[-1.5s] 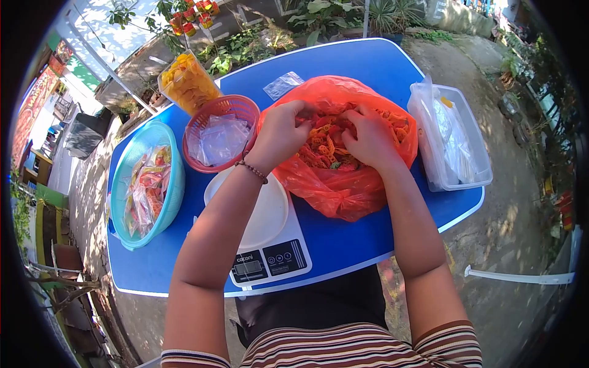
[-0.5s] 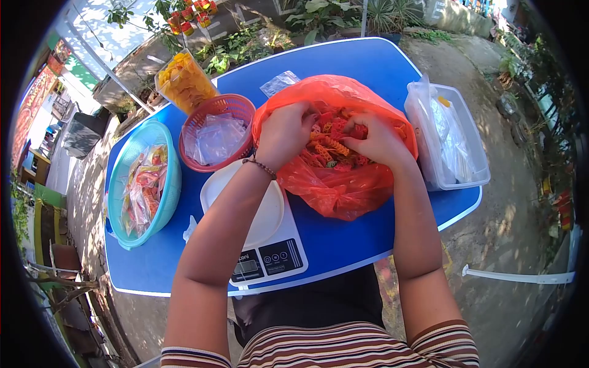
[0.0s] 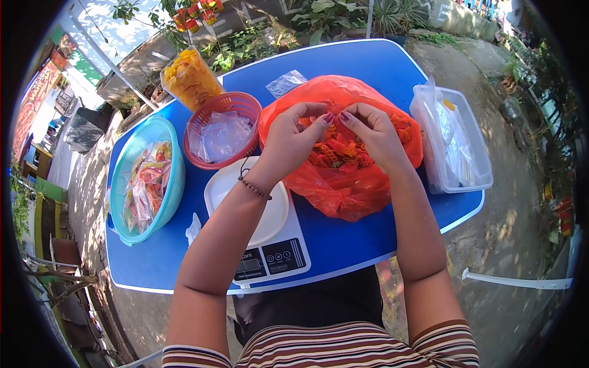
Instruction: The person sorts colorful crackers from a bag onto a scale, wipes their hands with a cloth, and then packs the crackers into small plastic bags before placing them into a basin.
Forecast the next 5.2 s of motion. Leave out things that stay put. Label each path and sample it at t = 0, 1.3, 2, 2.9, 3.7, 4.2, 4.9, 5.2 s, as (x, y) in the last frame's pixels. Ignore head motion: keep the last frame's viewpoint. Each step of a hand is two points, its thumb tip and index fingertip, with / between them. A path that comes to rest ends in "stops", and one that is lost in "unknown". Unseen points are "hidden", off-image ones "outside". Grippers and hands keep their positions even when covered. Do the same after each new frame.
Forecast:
red lattice cracker stick: hidden (263, 178) (279, 207) stops
red lattice cracker pieces: hidden (233, 221) (233, 221) (233, 221) (229, 212) (229, 208) stops
left hand: (328, 121)/(325, 113) (247, 192)/(245, 177) (253, 182)/(257, 163) (228, 195)/(233, 179) (239, 224)/(230, 204) (235, 223)/(225, 204) (241, 223)/(229, 197) (239, 215)/(229, 192)
right hand: (342, 114)/(339, 122) (282, 196)/(264, 181) (316, 147)/(302, 135) (272, 196)/(265, 186) (248, 199)/(243, 195) (249, 208)/(235, 193) (248, 212)/(239, 194) (250, 206)/(241, 190)

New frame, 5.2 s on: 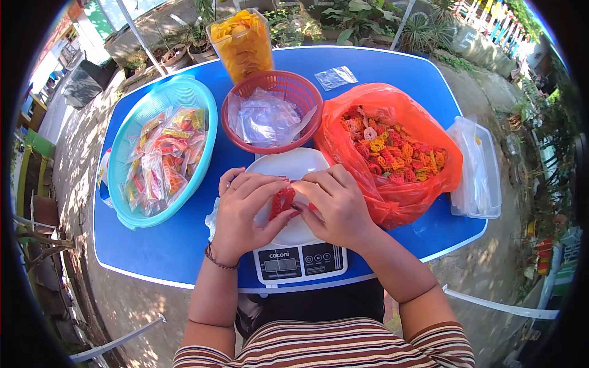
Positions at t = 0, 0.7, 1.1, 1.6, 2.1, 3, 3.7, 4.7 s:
left hand: (291, 212)/(287, 186) (333, 171)/(352, 160) (363, 164)/(364, 155) (363, 180)/(365, 163) (362, 175)/(370, 162) (359, 158)/(365, 144) (355, 181)/(361, 175) (376, 237)/(379, 202)
right hand: (304, 204)/(300, 185) (392, 162)/(395, 152) (424, 152)/(425, 144) (432, 160)/(433, 146) (392, 172)/(393, 165) (404, 151)/(403, 149) (384, 174)/(389, 165) (424, 166)/(421, 155)

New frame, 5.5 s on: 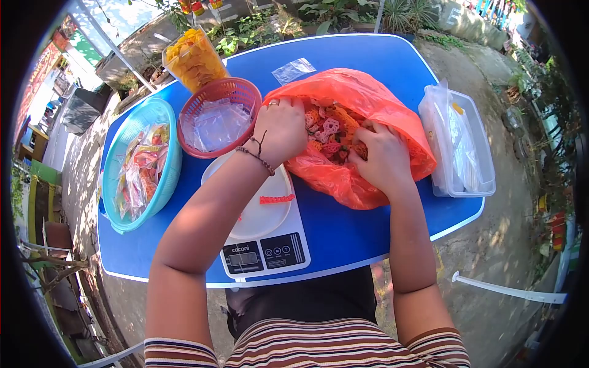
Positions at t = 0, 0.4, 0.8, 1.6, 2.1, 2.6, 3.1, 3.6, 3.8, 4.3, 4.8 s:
red plastic bag of colorful crackers: (350, 138) (351, 139) (353, 140) (317, 143) stops
small clear zip bag: hidden hidden hidden hidden (236, 121) (189, 189) (190, 186) (200, 188) (194, 187) (221, 195) (223, 183)
red lattice cracker stick: (276, 199) (276, 199) (276, 199) (276, 199) (276, 199) (276, 199) (276, 199) (283, 197) (270, 183) (252, 186) (255, 173)
white lattice cracker stick: hidden hidden (331, 114) (227, 202) (218, 205) stops
left hand: (296, 127)/(292, 110) (316, 116)/(318, 113) (317, 106)/(320, 105) (207, 178)/(206, 163) (203, 183)/(197, 169) (175, 181)/(202, 178) (182, 180)/(195, 173) (197, 186)/(203, 180) (189, 186)/(197, 178) (203, 201)/(171, 190) (215, 200)/(214, 194)
right hand: (352, 155)/(356, 141) (358, 150)/(363, 140) (353, 138)/(356, 122) (253, 201)/(243, 192) (256, 136)/(239, 127) (207, 209)/(194, 206) (261, 173)/(250, 163) (263, 205)/(259, 194) (248, 192)/(245, 183) (246, 188)/(244, 179) (220, 210)/(218, 204)

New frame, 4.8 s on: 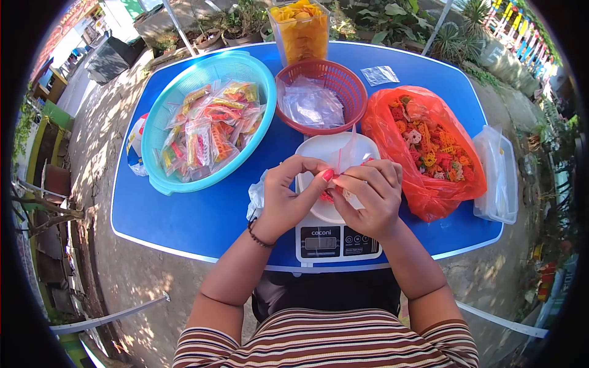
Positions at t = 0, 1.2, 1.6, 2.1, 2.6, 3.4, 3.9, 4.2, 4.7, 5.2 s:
small clear zip bag: (344, 163) (333, 177) (308, 154) (334, 180) (321, 172) (325, 181) (320, 173) (325, 175) (321, 174) (333, 182)
red lattice cracker stick: (366, 161) (359, 163) (356, 168) (353, 173) (345, 176) (331, 181) hidden hidden hidden hidden
white lattice cracker stick: (346, 184) (346, 184) (346, 184) (346, 184) (346, 184) hidden hidden (351, 172) (354, 167) (337, 180)
left hand: (326, 178)/(326, 171) (331, 192)/(327, 190) (342, 192)/(352, 171) (330, 188)/(334, 164) (328, 180)/(320, 148) (332, 190)/(335, 158) (331, 179)/(320, 147) (337, 183)/(326, 151) (331, 181)/(324, 143) (339, 192)/(335, 150)
right hand: (332, 189)/(340, 182) (351, 182)/(354, 181) (341, 191)/(346, 185) (354, 182)/(351, 169) (366, 168)/(368, 159) (342, 188)/(346, 180) (347, 186)/(344, 167) (351, 180)/(347, 162) (371, 168)/(376, 158) (347, 185)/(350, 179)

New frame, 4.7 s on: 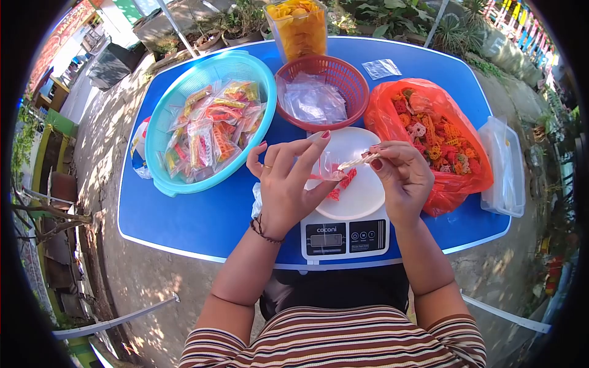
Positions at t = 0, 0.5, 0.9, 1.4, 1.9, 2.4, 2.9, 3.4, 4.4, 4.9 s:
small clear zip bag: (324, 170) (336, 179) (311, 167) (317, 172) (326, 172) (337, 174) (332, 182) (317, 168) (325, 180) (331, 184)
red lattice cracker pieces: (341, 186) (338, 183) (336, 182) (363, 145) (342, 161) (348, 164) (329, 188) (312, 174) (318, 186) (325, 190)
white lattice cracker stick: (357, 162) (340, 176) hidden hidden hidden hidden hidden hidden hidden hidden
left hand: (334, 177)/(326, 138) (343, 188)/(337, 145) (335, 178)/(310, 130) (337, 176)/(317, 133) (343, 183)/(322, 137) (346, 188)/(340, 149) (344, 187)/(340, 154) (339, 174)/(312, 129) (347, 189)/(333, 144) (346, 192)/(339, 153)
right hand: (375, 163)/(379, 152) (351, 181)/(353, 175) (346, 177)/(344, 155) (379, 153)/(378, 147) (356, 170)/(359, 158) (360, 170)/(368, 164) (342, 187)/(346, 179) (359, 173)/(355, 159) (358, 170)/(359, 161) (349, 181)/(347, 174)

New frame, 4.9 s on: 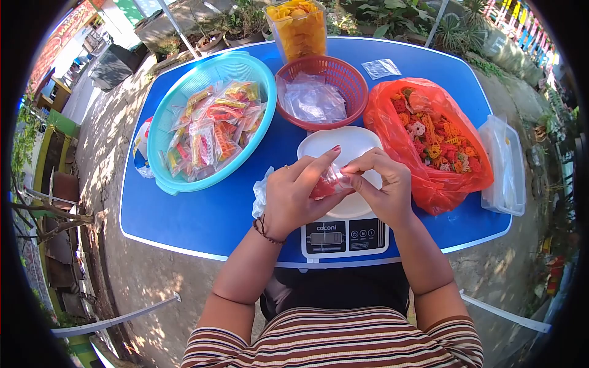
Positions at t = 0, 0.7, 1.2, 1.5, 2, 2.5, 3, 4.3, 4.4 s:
small clear zip bag: (330, 182) (326, 178) (331, 177) (332, 179) (330, 178) (339, 154) (228, 108) hidden hidden
red lattice cracker pieces: (324, 188) (320, 187) (333, 184) (332, 184) (329, 183) (338, 162) (230, 112) hidden hidden
left hand: (345, 190)/(337, 151) (342, 190)/(333, 151) (330, 177)/(330, 166) (327, 171)/(328, 165) (323, 170)/(324, 165) (324, 172)/(312, 135) (247, 139)/(222, 114) (411, 184)/(424, 166) (428, 179)/(438, 161)
right hand: (347, 179)/(346, 172) (344, 186)/(340, 175) (352, 177)/(356, 174) (354, 179)/(358, 176) (347, 181)/(353, 175) (352, 167)/(358, 149) (252, 123)/(246, 100) (464, 141)/(456, 133) (470, 144)/(463, 134)

